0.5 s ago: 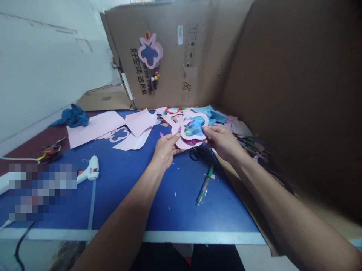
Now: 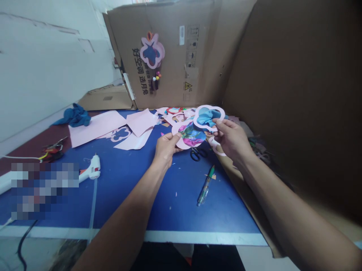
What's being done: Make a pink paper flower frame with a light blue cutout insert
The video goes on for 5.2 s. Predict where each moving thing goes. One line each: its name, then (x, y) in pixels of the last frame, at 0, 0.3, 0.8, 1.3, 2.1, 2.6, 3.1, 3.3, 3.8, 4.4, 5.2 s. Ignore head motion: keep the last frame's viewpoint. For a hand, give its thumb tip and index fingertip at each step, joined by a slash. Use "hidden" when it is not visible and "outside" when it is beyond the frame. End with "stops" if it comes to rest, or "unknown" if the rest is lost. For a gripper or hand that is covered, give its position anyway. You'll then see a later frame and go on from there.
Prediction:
pink paper flower outline frame: (209, 118) (209, 119) (202, 136) (196, 144) (196, 147) (195, 151) (199, 146) (197, 147) (200, 147) stops
solid pink paper flower: (186, 135) (184, 132) (188, 132) (179, 129) (185, 131) (184, 144) (185, 138) (187, 138) (190, 141) stops
iridescent blue-purple film cutout: (192, 135) (190, 130) (193, 130) (185, 128) (192, 127) (184, 139) (180, 135) (182, 136) (188, 141) (190, 142) (193, 141)
left hand: (185, 130)/(182, 136) (180, 131)/(181, 132) (182, 132)/(182, 130) (175, 129)/(174, 130) (182, 131)/(181, 132) (186, 135)/(182, 135) (181, 132)/(178, 131) (184, 132)/(180, 131) (189, 136)/(184, 137) (190, 137)/(188, 138) (192, 141)/(189, 137)
right hand: (212, 120)/(214, 121) (211, 122)/(216, 125) (197, 134)/(204, 132) (198, 136)/(200, 126) (194, 135)/(199, 142) (190, 148)/(193, 149) (194, 134)/(197, 140) (191, 137)/(193, 141) (194, 134)/(198, 142) stops

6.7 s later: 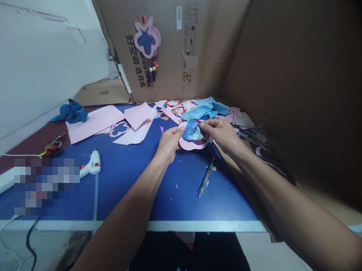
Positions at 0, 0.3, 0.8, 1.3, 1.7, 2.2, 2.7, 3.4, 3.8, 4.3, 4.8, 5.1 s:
pink paper flower outline frame: (200, 135) (200, 135) (199, 136) (206, 132) (208, 125) (210, 132) (196, 133) (210, 122) (199, 138) (202, 129) (197, 135) (196, 136)
solid pink paper flower: (192, 135) (192, 135) (189, 134) (185, 132) (175, 125) (177, 126) (183, 132) (180, 129) (190, 134) (197, 125) (192, 132) (190, 133)
iridescent blue-purple film cutout: (194, 132) (193, 131) (189, 131) (199, 129) (210, 125) (205, 131) (192, 131) (185, 130) (196, 138) (199, 127) (194, 134) (193, 135)
left hand: (188, 125)/(187, 131) (193, 130)/(191, 131) (188, 128)/(187, 129) (182, 125)/(183, 128) (168, 123)/(169, 119) (169, 124)/(171, 119) (179, 130)/(182, 125) (184, 130)/(178, 125) (196, 135)/(190, 125) (188, 130)/(187, 134) (187, 128)/(177, 120) (188, 128)/(184, 129)
right hand: (196, 123)/(201, 131) (197, 123)/(200, 131) (194, 127)/(198, 129) (203, 119)/(206, 124) (209, 114)/(212, 118) (203, 116)/(207, 119) (196, 123)/(201, 125) (212, 111)/(213, 116) (195, 128)/(200, 130) (202, 117)/(207, 123) (195, 125)/(198, 129) (195, 126)/(198, 131)

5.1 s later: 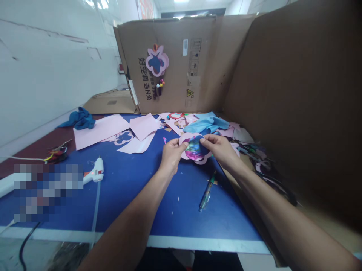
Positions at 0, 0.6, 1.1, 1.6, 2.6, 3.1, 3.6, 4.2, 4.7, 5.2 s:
solid pink paper flower: (193, 146) (192, 146) (193, 148) (192, 148) (197, 146) (198, 148) (198, 149) (197, 152) (196, 150) (196, 146)
left hand: (191, 142)/(187, 142) (193, 140)/(190, 140) (194, 144)/(192, 142) (191, 139)/(189, 146) (203, 153)/(197, 150) (196, 144)/(193, 149) (196, 144)/(195, 148) (198, 146)/(196, 147) (195, 143)/(193, 148) (200, 150)/(196, 150)

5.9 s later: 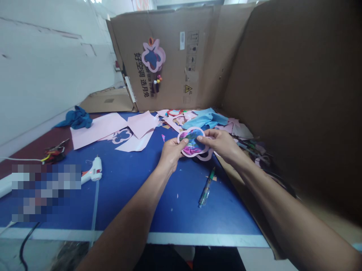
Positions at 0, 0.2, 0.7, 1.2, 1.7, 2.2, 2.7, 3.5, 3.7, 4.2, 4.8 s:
pink paper flower outline frame: (200, 147) (201, 147) (203, 138) (206, 133) (208, 134) (205, 131) (207, 129) (182, 138) (182, 137) (191, 139) (203, 128)
solid pink paper flower: (192, 142) (193, 142) (177, 132) (171, 131) (178, 135) (176, 133) (179, 133) (178, 132) (171, 130) (179, 137) (167, 129)
iridescent blue-purple film cutout: (192, 142) (193, 142) (178, 132) (171, 131) (179, 134) (177, 132) (180, 133) (178, 132) (171, 130) (178, 136) (167, 128)
left hand: (192, 137)/(190, 140) (192, 138)/(192, 141) (173, 132)/(174, 131) (167, 132)/(168, 129) (174, 132)/(174, 134) (172, 134)/(174, 130) (175, 135)/(177, 130) (172, 133)/(175, 127) (168, 131)/(171, 124) (174, 136)/(177, 130) (163, 130)/(163, 123)
right hand: (194, 139)/(199, 140) (195, 137)/(200, 140) (204, 128)/(204, 129) (210, 126)/(211, 119) (209, 125)/(209, 124) (210, 125)/(212, 123) (211, 123)/(214, 123) (194, 146)/(184, 145) (197, 132)/(195, 127) (198, 131)/(199, 137) (212, 122)/(212, 128)

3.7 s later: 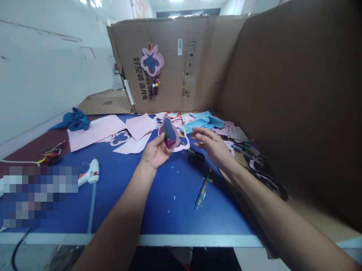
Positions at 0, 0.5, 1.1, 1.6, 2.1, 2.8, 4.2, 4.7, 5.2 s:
pink paper flower outline frame: (179, 139) (188, 142) (199, 131) (194, 139) (194, 139) (194, 139) (197, 133) (192, 133) (195, 135)
solid pink paper flower: (169, 133) (176, 140) (165, 132) (175, 138) (176, 139) (177, 139) (188, 142) (181, 138) (182, 139)
iridescent blue-purple film cutout: (169, 132) (176, 139) (165, 131) (174, 138) (176, 138) (177, 138) (187, 140) (181, 137) (182, 138)
left hand: (165, 134)/(169, 127) (172, 138)/(174, 133) (161, 133)/(161, 126) (171, 136)/(172, 136) (173, 136)/(174, 137) (174, 135)/(174, 136) (182, 142)/(185, 138) (177, 136)/(177, 135) (179, 136)/(178, 135)
right hand: (194, 135)/(191, 130) (194, 134)/(196, 140) (207, 126)/(207, 131) (204, 131)/(207, 137) (201, 133)/(206, 138) (202, 133)/(205, 137) (203, 129)/(208, 129) (202, 130)/(204, 133) (197, 135)/(204, 139)

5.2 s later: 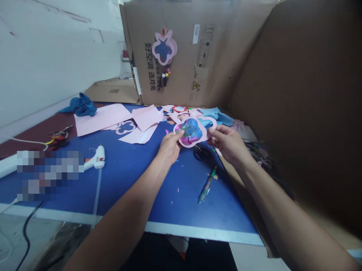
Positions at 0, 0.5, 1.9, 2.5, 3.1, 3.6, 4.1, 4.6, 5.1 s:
pink paper flower outline frame: (204, 129) (213, 127) (215, 128) (218, 127) (204, 151) stops
solid pink paper flower: (189, 132) (189, 133) (191, 138) (191, 138) (198, 148) (202, 152) stops
iridescent blue-purple film cutout: (190, 132) (190, 133) (191, 138) (191, 137) (199, 149) (204, 153) stops
left hand: (187, 129)/(186, 129) (186, 130)/(184, 133) (188, 134)/(186, 138) (190, 133)/(186, 137) (202, 143)/(195, 149) (207, 149)/(200, 153) (206, 149)/(200, 152) (207, 150)/(203, 151) (206, 143)/(204, 146)
right hand: (207, 129)/(213, 134) (216, 123)/(218, 127) (223, 122)/(226, 124) (226, 120)/(228, 122) (205, 141)/(208, 144) (204, 140)/(205, 142) (203, 140)/(206, 141) (203, 140)/(204, 142) (203, 140)/(203, 143)

